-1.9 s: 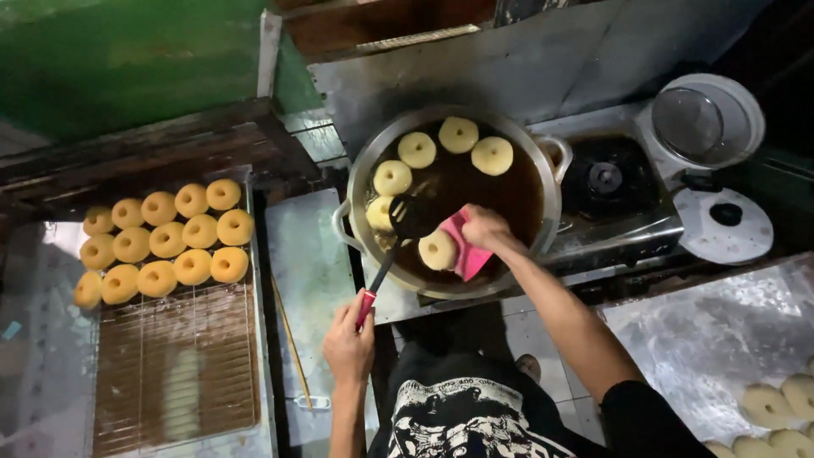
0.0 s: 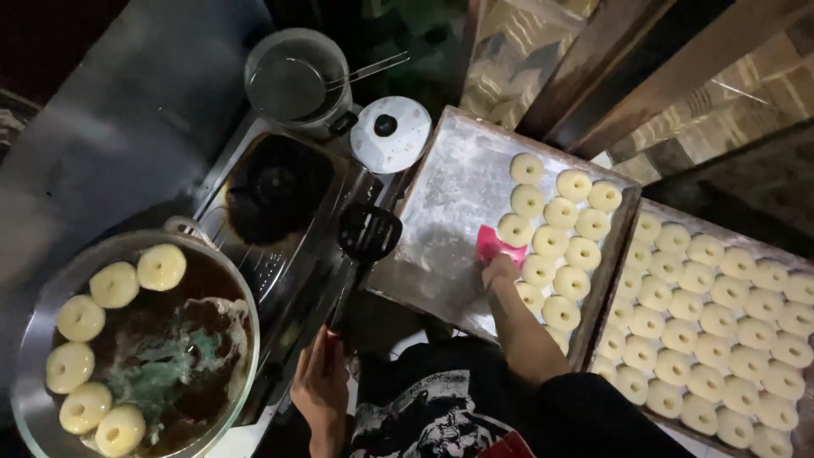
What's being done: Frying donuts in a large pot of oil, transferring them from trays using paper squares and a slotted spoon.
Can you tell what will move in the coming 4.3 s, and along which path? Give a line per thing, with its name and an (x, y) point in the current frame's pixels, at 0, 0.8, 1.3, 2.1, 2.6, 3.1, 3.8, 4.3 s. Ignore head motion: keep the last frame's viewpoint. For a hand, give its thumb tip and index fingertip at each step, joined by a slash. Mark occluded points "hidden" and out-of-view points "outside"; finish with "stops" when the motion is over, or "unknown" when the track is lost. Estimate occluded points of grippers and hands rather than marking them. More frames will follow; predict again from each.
black slotted spatula with red handle: (352, 275) (280, 320) (157, 457) outside outside (292, 299) (331, 266) (273, 316)
pink square dough scraper: (496, 247) (471, 255) (289, 305) (162, 347) (341, 245) (491, 235) (517, 199) (483, 221)
pale dough ring: (515, 229) (473, 238) (267, 291) (126, 426) stops
pale dough ring: (527, 201) (527, 201) (527, 201) (527, 201) (527, 201) (527, 201) (532, 193) (487, 205)
left hand: (339, 343)/(324, 327) (283, 390)/(265, 383) outside outside outside (272, 368)/(259, 357) (327, 330)/(313, 321) (276, 391)/(260, 381)
right hand: (488, 271)/(493, 268) (481, 251)/(485, 237) (289, 291)/(269, 272) (168, 337)/(167, 324) (356, 254)/(359, 242) (491, 239)/(495, 238) (528, 203)/(526, 201) (491, 216)/(497, 203)

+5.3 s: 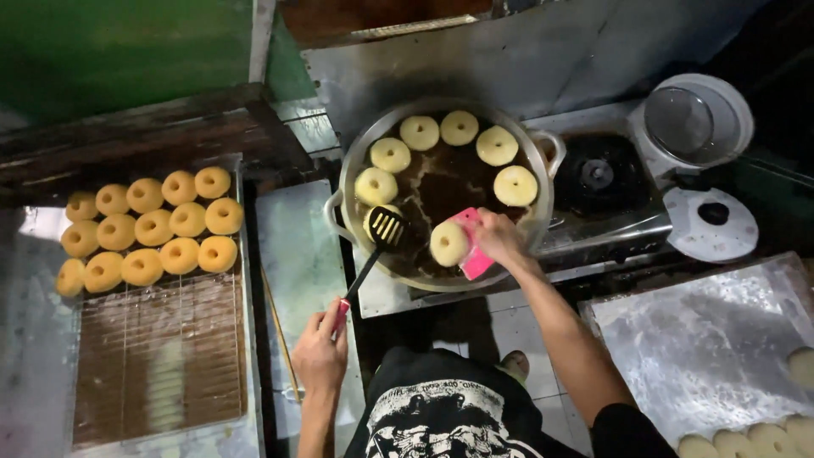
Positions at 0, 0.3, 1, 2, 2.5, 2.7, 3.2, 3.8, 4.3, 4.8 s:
black slotted spatula with red handle: (368, 265) (411, 263) (462, 255) (505, 266) (468, 274) (457, 275) (406, 284) (367, 268) (409, 273) (410, 251)
pink square dough scraper: (473, 246) (536, 215) (708, 350) (799, 361) (783, 370) (766, 360) (620, 258) (468, 243) (603, 204) (672, 340)
pale dough ring: (449, 243) (401, 242) stops
pale dough ring: (803, 366) (803, 366) (803, 366) outside (807, 367) (782, 348) (614, 245) (454, 242) (409, 251) (409, 251)
left hand: (347, 316)/(343, 300) (381, 310)/(377, 292) (436, 305)/(433, 286) (489, 332)/(491, 319) (465, 326)/(448, 316) (451, 334)/(437, 316) (374, 330)/(373, 320) (340, 319)/(337, 305) (373, 315)/(372, 301) (371, 295)/(373, 280)
right hand: (478, 218)/(478, 224) (558, 205)/(556, 195) (708, 362)/(711, 360) (811, 375)/(799, 376) (787, 383)/(793, 381) (775, 369)/(789, 364) (639, 251)/(640, 236) (473, 217)/(475, 217) (630, 198)/(623, 199) (695, 346)/(693, 351)

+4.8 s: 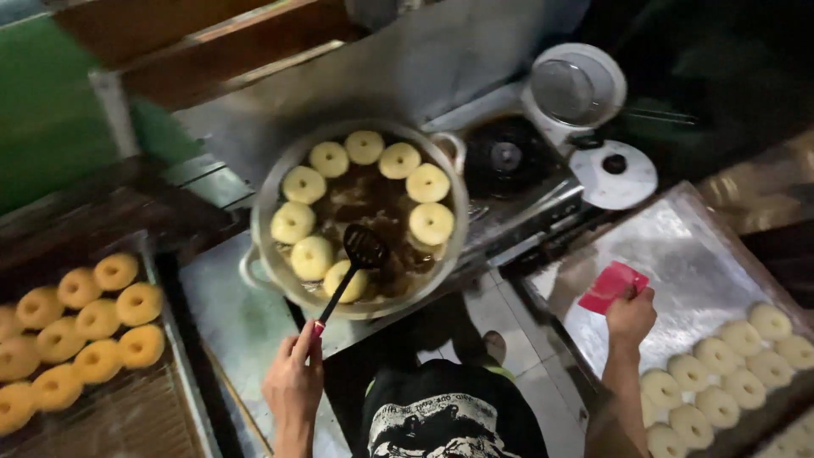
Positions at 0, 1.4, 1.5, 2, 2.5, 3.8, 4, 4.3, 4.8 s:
black slotted spatula with red handle: (345, 282) (476, 293) (459, 301) (382, 336) (354, 327) (369, 285) (369, 282) (356, 271) (357, 285)
pale dough ring: hidden (624, 405) (639, 407) (631, 393) (501, 273) (364, 285) stops
left hand: (317, 339)/(314, 323) (469, 363)/(460, 345) (457, 373)/(446, 355) (385, 409)/(373, 392) (329, 388)/(330, 374) (342, 336)/(338, 323) (337, 329)/(334, 312) (329, 318)/(323, 299) (335, 340)/(325, 322)
right hand: (632, 288)/(632, 292) (622, 404)/(613, 386) (630, 411)/(615, 401) (624, 397)/(615, 391) (506, 266)/(497, 251) (614, 325)/(613, 319) (616, 352)/(615, 352) (654, 405)/(650, 400) (647, 384)/(648, 391)

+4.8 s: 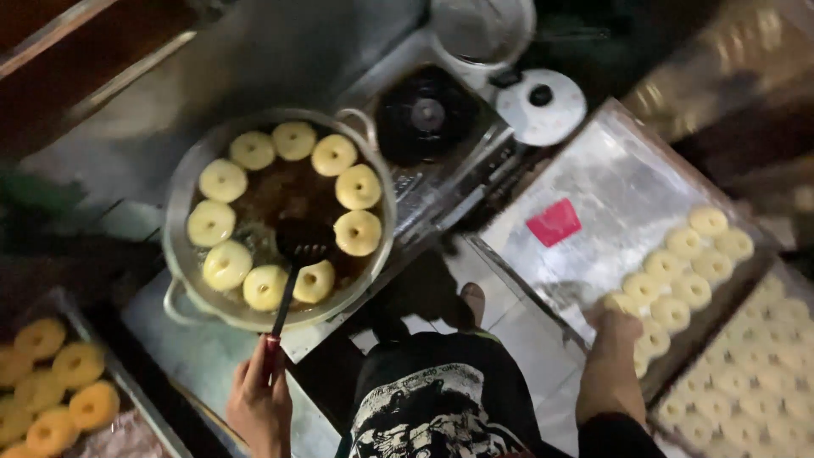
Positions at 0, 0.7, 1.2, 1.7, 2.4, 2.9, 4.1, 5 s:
black slotted spatula with red handle: (289, 289) (311, 304) (296, 316) (282, 333) (284, 311) (288, 297) (438, 238) (495, 232)
pink square dough scraper: (553, 223) (553, 223) (553, 223) (553, 223) (553, 223) (553, 223) (548, 207) (601, 304)
pale dough ring: (619, 307) (620, 303) (567, 242) (374, 222) (332, 271) stops
left hand: (278, 350)/(264, 336) (301, 356)/(293, 347) (284, 364)/(277, 355) (264, 383)/(259, 372) (276, 368)/(268, 350) (289, 363)/(274, 344) (416, 294)/(406, 275) (454, 279)/(452, 258)
right hand: (605, 303)/(609, 308) (607, 321)/(602, 304) (556, 242)/(583, 240) (368, 221)/(369, 203) (425, 201)/(427, 192) (570, 266)/(569, 262) (550, 212)/(568, 229) (603, 305)/(603, 304)

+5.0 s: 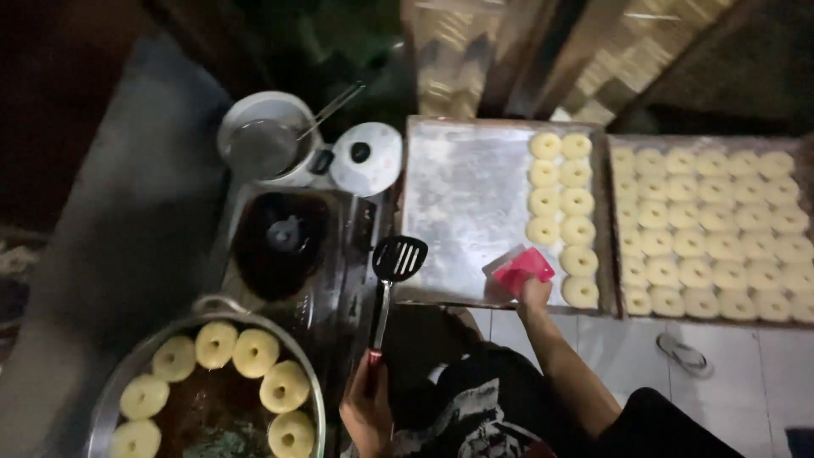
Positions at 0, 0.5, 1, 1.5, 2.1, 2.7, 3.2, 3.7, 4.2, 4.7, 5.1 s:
black slotted spatula with red handle: (385, 303) (403, 284) (386, 299) (300, 413) outside outside (391, 302) (425, 261) (395, 287) (328, 356) outside
pink square dough scraper: (523, 271) (545, 250) (537, 239) (408, 297) outside (298, 319) (532, 266) (541, 222) (540, 191) (464, 247) (292, 352)
pale dough ring: (543, 230) (543, 230) (544, 232) (412, 256) (202, 405) (188, 430) stops
pale dough ring: (544, 202) (544, 202) (544, 202) (544, 202) (544, 202) (544, 202) (544, 202) (544, 202) (542, 192) (460, 219) (298, 287)
left hand: (382, 370)/(367, 353) (401, 349)/(386, 332) (394, 363)/(377, 349) outside outside outside (394, 376)/(374, 360) (430, 332)/(413, 315) (411, 355)/(390, 341) (354, 429)/(329, 419) outside
right hand: (523, 272)/(525, 269) (534, 260)/(552, 262) (535, 240)/(547, 235) (430, 268)/(420, 245) (220, 391)/(211, 393) (342, 261)/(335, 251) (536, 264)/(536, 260) (534, 232)/(544, 239) (532, 194)/(540, 201) (473, 236)/(467, 217) (322, 301)/(297, 281)

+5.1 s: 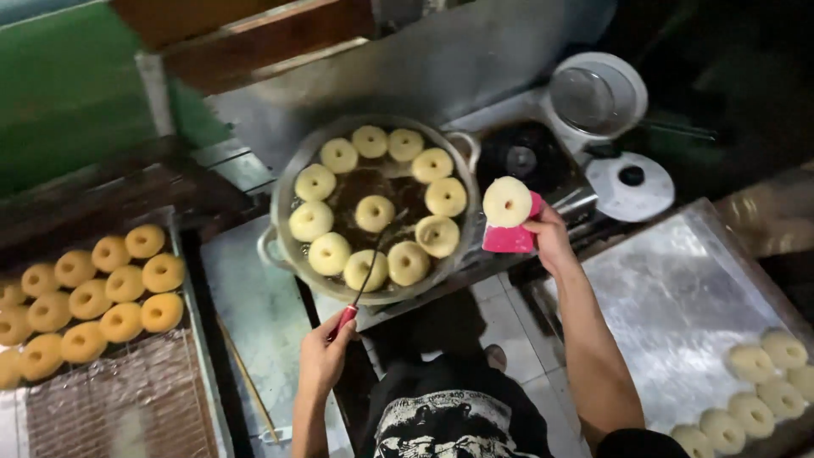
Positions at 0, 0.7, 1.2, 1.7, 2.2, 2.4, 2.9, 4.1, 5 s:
black slotted spatula with red handle: (370, 270) (322, 249) (347, 246) (516, 238) (600, 255) (590, 252) (541, 242) (325, 238) (456, 219)
pink square dough scraper: (511, 228) (405, 228) (479, 181) (667, 339) (698, 362) (715, 351) (704, 345) (421, 220) (677, 337)
pale dough ring: (506, 202) (391, 218) (348, 220) stops
pale dough ring: (750, 363) (750, 363) (750, 363) (750, 363) (750, 363) (750, 356) (735, 343) (390, 210) (393, 222)
left hand: (353, 321)/(353, 308) (316, 304)/(313, 291) (333, 296)/(326, 278) (476, 282)/(473, 264) (556, 301)/(556, 278) (554, 299)/(553, 275) (514, 288)/(509, 271) (308, 291)/(304, 269) (421, 265)/(421, 249)
right hand: (523, 227)/(524, 197) (409, 209)/(400, 210) (489, 191)/(498, 180) (660, 344)/(666, 348) (694, 370)/(698, 372) (723, 359)/(720, 371) (709, 351)/(722, 353) (424, 206)/(414, 194) (667, 348)/(684, 352)

